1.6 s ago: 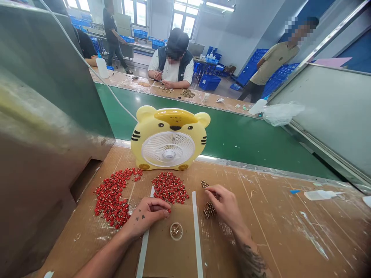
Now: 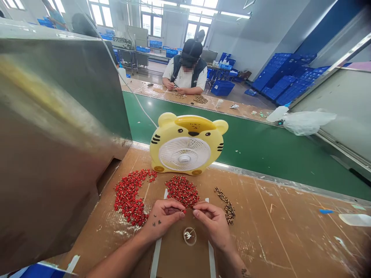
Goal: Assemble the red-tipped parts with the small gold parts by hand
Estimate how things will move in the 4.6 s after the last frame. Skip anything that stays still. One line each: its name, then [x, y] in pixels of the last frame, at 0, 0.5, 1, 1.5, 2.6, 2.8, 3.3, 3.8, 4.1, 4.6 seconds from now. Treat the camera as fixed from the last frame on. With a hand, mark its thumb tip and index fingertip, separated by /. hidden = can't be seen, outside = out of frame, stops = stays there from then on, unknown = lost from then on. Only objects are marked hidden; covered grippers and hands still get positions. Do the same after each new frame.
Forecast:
small red-tipped part: [184, 212] [184, 213] [184, 214] [183, 201] hidden hidden hidden hidden hidden hidden
small gold part: [192, 208] [186, 212] [186, 213] hidden hidden hidden hidden hidden hidden hidden
left hand: [186, 215]/[186, 212] [186, 215]/[186, 213] [184, 215]/[184, 216] [182, 200]/[185, 201] [146, 198]/[154, 202] [149, 197]/[159, 195] [179, 210]/[178, 205] [182, 212]/[180, 208] [184, 214]/[183, 210] [186, 215]/[185, 211]
right hand: [194, 211]/[193, 210] [187, 212]/[185, 214] [188, 215]/[184, 216] [195, 206]/[191, 203] [191, 234]/[190, 240] [192, 235]/[192, 241] [192, 231]/[196, 239] [193, 232]/[196, 240] stops

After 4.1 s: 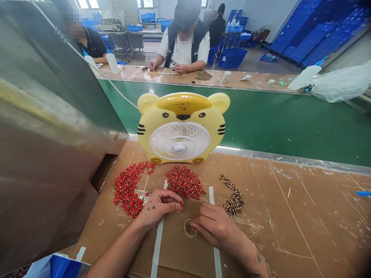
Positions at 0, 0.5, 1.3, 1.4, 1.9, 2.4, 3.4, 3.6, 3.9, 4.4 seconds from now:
thin wooden glue stick: [191, 225] [193, 223] [193, 210] [194, 210] [196, 228] [190, 227] stops
small gold part: hidden hidden hidden hidden hidden hidden [196, 202] [189, 205] [186, 206] [186, 207]
left hand: [182, 207]/[181, 202] [184, 208]/[183, 203] [187, 213]/[188, 210] [187, 213]/[188, 210] [186, 211]/[186, 207] [186, 209]/[185, 205] [185, 208]/[185, 204] [185, 209]/[188, 206] stops
right hand: [193, 224]/[198, 233] [194, 224]/[199, 233] [203, 209]/[202, 216] [202, 208]/[203, 216] [199, 219]/[209, 228] [224, 178]/[220, 181] [197, 205]/[196, 203] [191, 207]/[190, 208] [187, 208]/[185, 211] [189, 209]/[187, 212]

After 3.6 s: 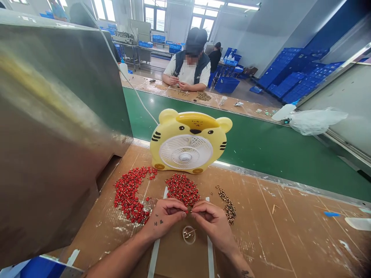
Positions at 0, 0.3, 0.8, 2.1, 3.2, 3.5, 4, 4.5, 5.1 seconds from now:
thin wooden glue stick: [190, 233] [190, 233] [190, 233] [191, 233] [190, 231] [189, 236] [196, 221] [194, 219] [189, 233]
small red-tipped part: hidden hidden hidden hidden [180, 211] [183, 213] stops
left hand: [188, 215]/[189, 212] [188, 213]/[190, 213] [185, 214]/[188, 215] [155, 200]/[157, 206] [182, 213]/[183, 209] [184, 215]/[184, 211] [187, 220]/[189, 217] [187, 219]/[189, 218] [186, 217]/[187, 214]
right hand: [192, 213]/[192, 214] [189, 214]/[187, 217] [190, 215]/[188, 218] [193, 232]/[192, 234] [194, 232]/[195, 239] [195, 233]/[197, 240] [206, 221]/[205, 227] [206, 218]/[208, 230] [217, 195]/[212, 194]

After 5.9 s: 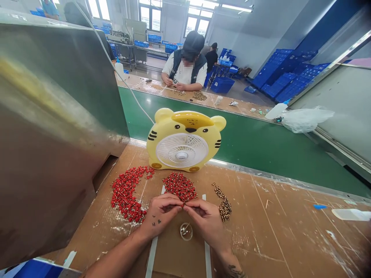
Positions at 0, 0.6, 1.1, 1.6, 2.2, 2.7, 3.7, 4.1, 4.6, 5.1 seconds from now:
thin wooden glue stick: [186, 229] [186, 229] [186, 229] [186, 229] [187, 227] [186, 228] [185, 229] [187, 231] [190, 225] [191, 210]
left hand: [181, 207]/[185, 206] [181, 208]/[184, 208] [181, 207]/[181, 207] [176, 180]/[181, 180] [147, 215]/[151, 217] [148, 214]/[154, 219] [184, 206]/[186, 207] [180, 206]/[181, 204] [181, 208]/[182, 204] [183, 211]/[185, 210]
right hand: [185, 207]/[184, 207] [185, 208]/[182, 208] [183, 205]/[180, 208] [200, 201]/[196, 201] [193, 222]/[191, 224] [191, 223]/[189, 230] [191, 225]/[193, 233] [192, 226]/[196, 236] [199, 223]/[198, 230] [201, 210]/[198, 217]

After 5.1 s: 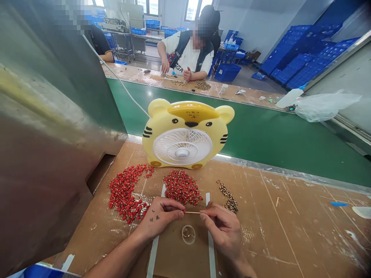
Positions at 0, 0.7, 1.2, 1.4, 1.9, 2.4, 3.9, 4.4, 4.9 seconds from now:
thin wooden glue stick: [193, 212] [189, 235] [189, 235] [189, 235] [189, 235] [189, 235] [189, 235] [192, 235] [186, 235]
small gold part: hidden hidden hidden [216, 182] [200, 203] [187, 211] hidden hidden hidden
right hand: [203, 213]/[201, 220] [214, 206]/[213, 207] [220, 181]/[216, 183] [218, 182]/[215, 183] [204, 204]/[200, 204] [190, 213]/[187, 216] [196, 191]/[192, 190] [196, 236]/[194, 237] [188, 237]/[188, 240]

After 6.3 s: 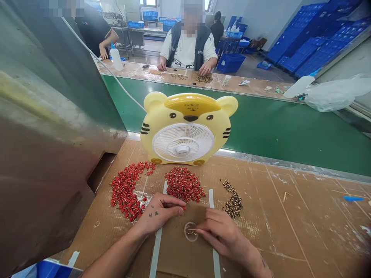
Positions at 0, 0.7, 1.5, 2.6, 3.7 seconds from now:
thin wooden glue stick: [192, 229] [194, 212] [191, 231] stops
right hand: [200, 228]/[200, 234] [203, 213]/[206, 223] [226, 180]/[220, 179] [187, 213]/[188, 213] [187, 211]/[184, 213]

